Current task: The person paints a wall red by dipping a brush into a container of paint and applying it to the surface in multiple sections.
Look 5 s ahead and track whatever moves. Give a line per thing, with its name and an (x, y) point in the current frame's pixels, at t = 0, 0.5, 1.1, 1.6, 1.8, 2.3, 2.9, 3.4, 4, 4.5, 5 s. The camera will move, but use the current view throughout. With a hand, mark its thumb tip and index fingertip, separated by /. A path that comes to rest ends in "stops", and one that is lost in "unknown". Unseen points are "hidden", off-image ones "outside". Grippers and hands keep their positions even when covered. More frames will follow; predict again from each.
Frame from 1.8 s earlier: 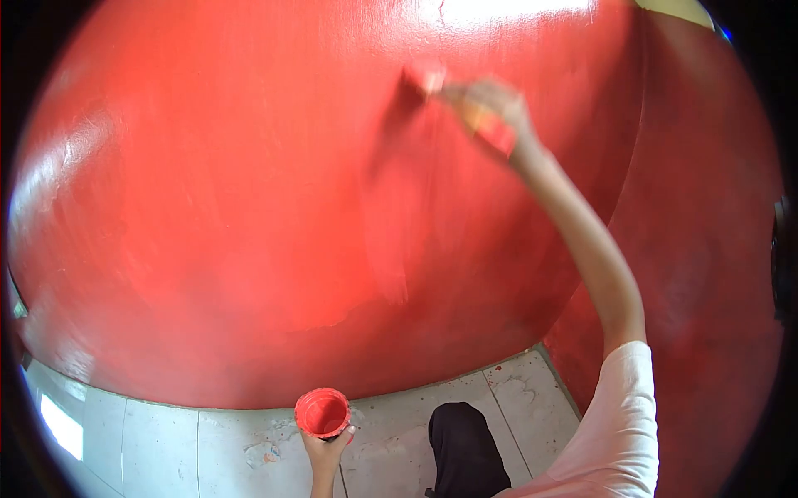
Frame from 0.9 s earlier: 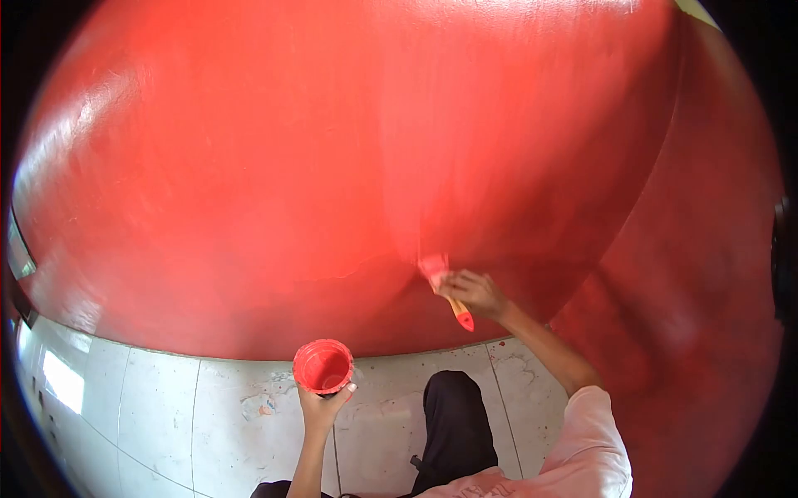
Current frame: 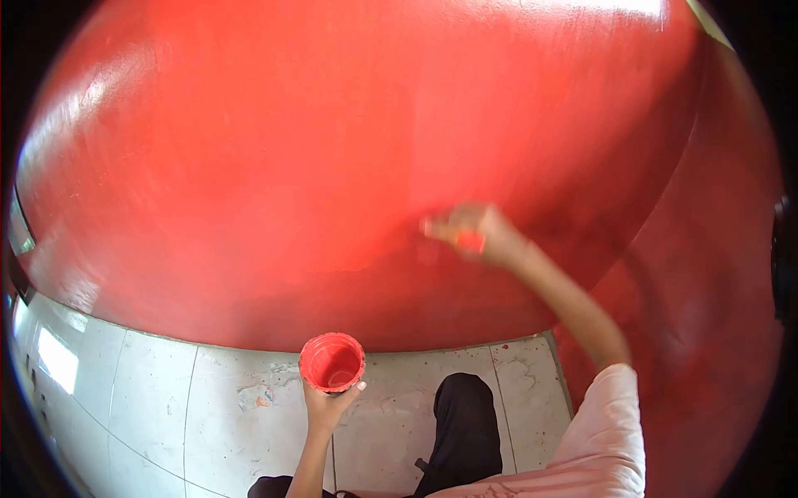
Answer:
wooden paintbrush with red tip: (451, 234) (420, 262) (422, 116) (453, 30) (404, 239) (373, 134) (353, 190) (327, 71) outside (390, 65) (387, 150)
right hand: (449, 237)/(430, 230) (424, 249)/(411, 246) (425, 121)/(403, 112) (441, 52)/(425, 40) (408, 225)/(392, 222) (382, 122)/(351, 117) (358, 182)/(336, 182) (330, 78)/(305, 73) (359, 30)/(350, 24) (374, 94)/(354, 83) (389, 163)/(367, 159)

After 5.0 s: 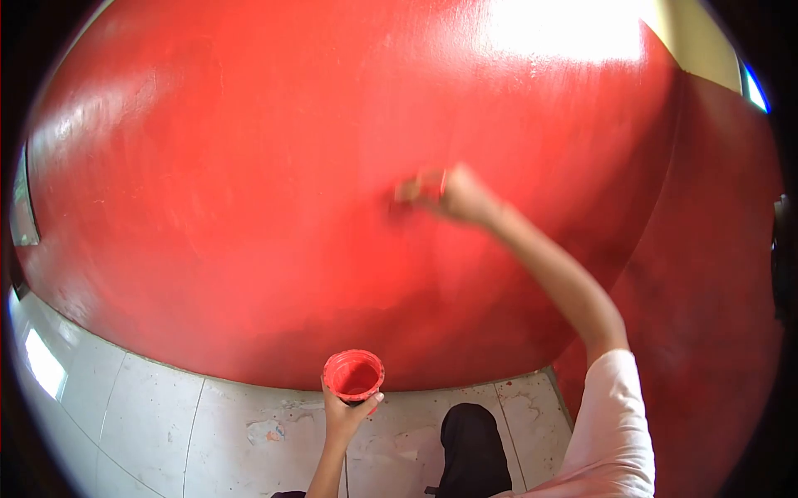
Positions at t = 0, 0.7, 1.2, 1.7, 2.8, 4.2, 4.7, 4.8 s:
wooden paintbrush with red tip: (418, 189) (444, 279) (469, 131) (469, 206) (525, 66) (509, 314) (547, 144) (532, 205)
left hand: (382, 396)/(345, 365) (379, 396)/(346, 366) (382, 397)/(349, 366) (382, 399)/(348, 365) (387, 397)/(360, 365) (392, 403)/(372, 368) (390, 399)/(365, 364) (391, 399)/(366, 364)
right hand: (418, 200)/(402, 195) (444, 279)/(428, 273) (469, 133)/(458, 122) (461, 211)/(451, 207) (520, 78)/(514, 72) (510, 308)/(503, 301) (548, 149)/(541, 137) (527, 199)/(523, 191)

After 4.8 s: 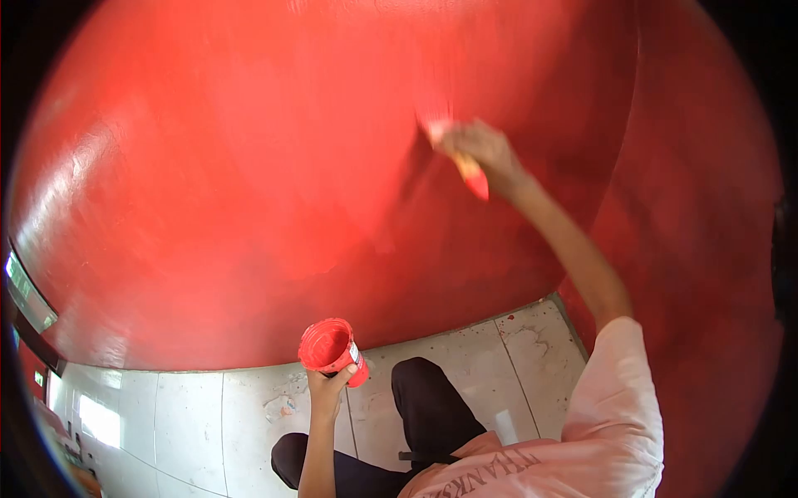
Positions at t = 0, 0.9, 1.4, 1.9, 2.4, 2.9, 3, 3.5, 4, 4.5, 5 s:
small red paint container: (330, 349) (365, 364) (368, 363) (379, 370) (377, 372) (376, 378) (374, 374) (346, 356) (310, 338) (280, 330) (288, 330)
wooden paintbrush with red tip: (459, 156) (410, 320) (413, 313) (382, 350) (381, 355) (402, 350) (400, 347) (385, 334) (342, 320) (306, 301) (232, 210)
left hand: (356, 368)/(331, 339) (393, 374)/(354, 355) (396, 367)/(350, 351) (402, 374)/(357, 360) (404, 378)/(367, 359) (406, 383)/(366, 364) (405, 382)/(362, 365) (379, 365)/(329, 350) (335, 348)/(297, 334) (295, 346)/(267, 327) (300, 346)/(280, 322)
right hand: (453, 150)/(444, 144) (410, 320)/(407, 312) (412, 320)/(410, 305) (378, 363)/(372, 350) (382, 364)/(378, 353) (396, 361)/(392, 351) (399, 355)/(395, 345) (394, 328)/(387, 325) (352, 315)/(347, 315) (320, 306)/(313, 307) (226, 219)/(233, 196)

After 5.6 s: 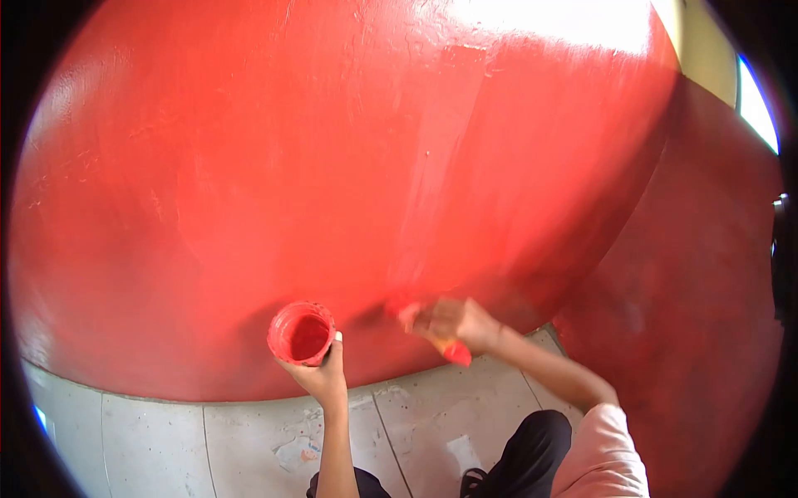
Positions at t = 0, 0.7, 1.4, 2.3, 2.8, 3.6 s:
small red paint container: (303, 335) (296, 328) (279, 340) (286, 340) stops
wooden paintbrush with red tip: (431, 331) (431, 290) (437, 279) (436, 255) (413, 200) (385, 263)
left hand: (339, 332)/(283, 327) (326, 329)/(271, 327) (317, 343)/(253, 338) (325, 346)/(261, 333) (329, 347)/(265, 330) (321, 348)/(267, 339)
right hand: (434, 318)/(412, 311) (437, 278)/(421, 273) (442, 271)/(430, 268) (438, 255)/(418, 249) (416, 184)/(398, 176) (396, 248)/(373, 246)

